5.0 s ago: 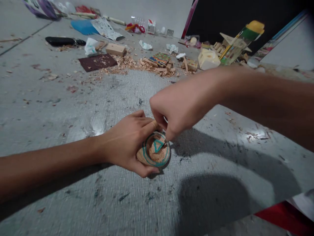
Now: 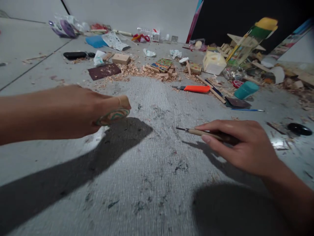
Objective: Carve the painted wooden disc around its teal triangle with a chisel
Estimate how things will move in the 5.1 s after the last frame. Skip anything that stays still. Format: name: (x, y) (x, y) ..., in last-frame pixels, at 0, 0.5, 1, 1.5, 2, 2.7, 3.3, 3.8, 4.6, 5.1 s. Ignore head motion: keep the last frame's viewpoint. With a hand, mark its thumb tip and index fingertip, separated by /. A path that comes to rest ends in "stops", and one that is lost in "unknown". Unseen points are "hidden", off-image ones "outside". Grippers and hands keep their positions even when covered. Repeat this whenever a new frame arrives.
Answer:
wooden disc with teal triangle: hidden (165, 146) (164, 150) (163, 150) (162, 144) (163, 149) (162, 153) stops
wooden-handled chisel: (204, 134) (200, 154) (186, 153) (183, 153) (188, 151) (188, 152) (189, 156) (180, 156) (191, 161) (184, 160)
right hand: (203, 136)/(196, 133) (204, 158)/(195, 156) (202, 163)/(197, 163) (196, 156)/(193, 165) (194, 153)/(183, 150) (200, 155)/(191, 155) (203, 161)/(195, 158) (194, 157)/(206, 179) (203, 163)/(196, 169) (196, 166)/(191, 168)

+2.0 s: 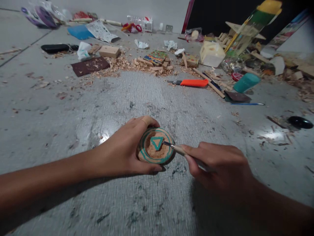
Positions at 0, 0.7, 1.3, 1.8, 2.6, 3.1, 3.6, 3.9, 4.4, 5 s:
wooden disc with teal triangle: (156, 146) (157, 153) (156, 158) stops
wooden-handled chisel: (185, 153) (185, 155) (186, 159) (175, 162) (188, 166) (180, 165) (191, 165) (185, 164) (178, 164) (187, 166)
left hand: (162, 170)/(159, 132) (161, 179)/(162, 138) (164, 186)/(161, 141) (165, 190)/(158, 144) (164, 189)/(158, 144) (164, 187)/(158, 142) (162, 189)/(159, 142) (162, 188)/(159, 143) (162, 190)/(159, 142) (161, 191)/(159, 143)
right hand: (191, 156)/(179, 151) (198, 159)/(189, 158) (202, 166)/(193, 161) (192, 164)/(206, 189) (202, 169)/(194, 175) (194, 172)/(189, 173) (199, 168)/(190, 166) (200, 169)/(191, 171) (190, 169)/(196, 180) (198, 169)/(189, 169)

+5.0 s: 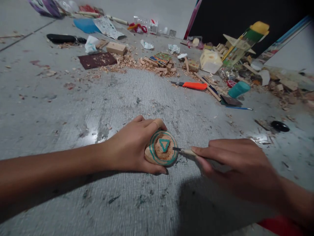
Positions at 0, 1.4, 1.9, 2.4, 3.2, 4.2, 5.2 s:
wooden disc with teal triangle: (162, 149) (162, 142) (141, 98) (151, 117) (165, 147) (162, 151) (162, 160)
wooden-handled chisel: (191, 154) (201, 147) (215, 129) (218, 129) (191, 151) (192, 150) (183, 154)
left hand: (168, 176)/(165, 135) (166, 162)/(165, 128) (123, 104)/(151, 106) unknown
right hand: (201, 156)/(193, 157) (206, 147)/(198, 144) (212, 130)/(208, 128) (218, 131)/(214, 128) (204, 156)/(195, 155) (201, 155)/(198, 156) (200, 162)/(199, 173)

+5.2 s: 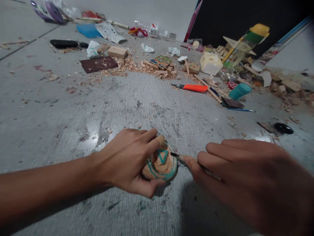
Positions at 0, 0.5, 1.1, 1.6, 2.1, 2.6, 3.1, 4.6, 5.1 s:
wooden disc with teal triangle: (162, 164) (161, 170) (162, 169) (161, 168) (159, 167) (160, 167) (157, 166) (157, 166) (158, 168)
wooden-handled chisel: (184, 159) (186, 166) (184, 169) (183, 167) (183, 168) (184, 166) (180, 164) (184, 164) (181, 165)
left hand: (163, 182)/(158, 154) (177, 217)/(153, 159) (176, 195)/(150, 160) (171, 191)/(149, 161) (169, 189)/(148, 159) (169, 191)/(150, 158) (165, 187)/(147, 160) (163, 188)/(148, 159) (164, 191)/(153, 157)
right hand: (201, 168)/(201, 179) (202, 175)/(194, 182) (207, 182)/(201, 197) (204, 185)/(196, 198) (195, 177)/(187, 176) (198, 179)/(196, 186) (188, 172)/(190, 179) (193, 170)/(189, 172) (193, 176)/(203, 191)

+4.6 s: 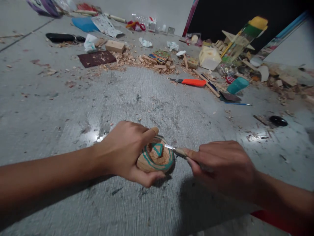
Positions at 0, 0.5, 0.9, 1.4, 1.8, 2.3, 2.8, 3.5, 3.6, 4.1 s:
wooden-handled chisel: (183, 153) (180, 153) (180, 151) (189, 156) (184, 154) (187, 156) (184, 151) (185, 155) (186, 155) (194, 153)
left hand: (163, 175)/(148, 149) (163, 177)/(153, 148) (166, 174)/(148, 151) (160, 175)/(148, 149) (161, 178)/(150, 150) (160, 171)/(147, 147) (167, 171)/(151, 144) (170, 174)/(152, 144) (171, 176)/(152, 144) (171, 178)/(153, 145)
right hand: (191, 157)/(187, 160) (191, 161)/(200, 175) (188, 157)/(197, 171) (193, 156)/(184, 157) (193, 154)/(198, 165) (185, 156)/(180, 160) (183, 149)/(185, 155) (184, 152)/(185, 159) (183, 151)/(186, 158) (191, 156)/(192, 159)

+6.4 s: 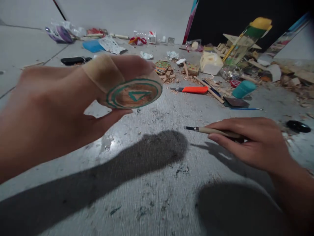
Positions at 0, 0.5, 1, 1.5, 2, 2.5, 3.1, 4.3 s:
wooden disc with teal triangle: hidden (133, 100) (151, 124) (173, 156) (173, 167) (171, 172) (164, 168) (163, 165)
wooden-handled chisel: (212, 131) (209, 134) (211, 123) (218, 161) (207, 184) (195, 184) (191, 168) hidden
right hand: (208, 135)/(205, 133) (208, 136)/(203, 134) (208, 125)/(204, 127) (208, 154)/(206, 157) (195, 178)/(189, 167) (195, 183)/(193, 182) (200, 166)/(199, 170) unknown

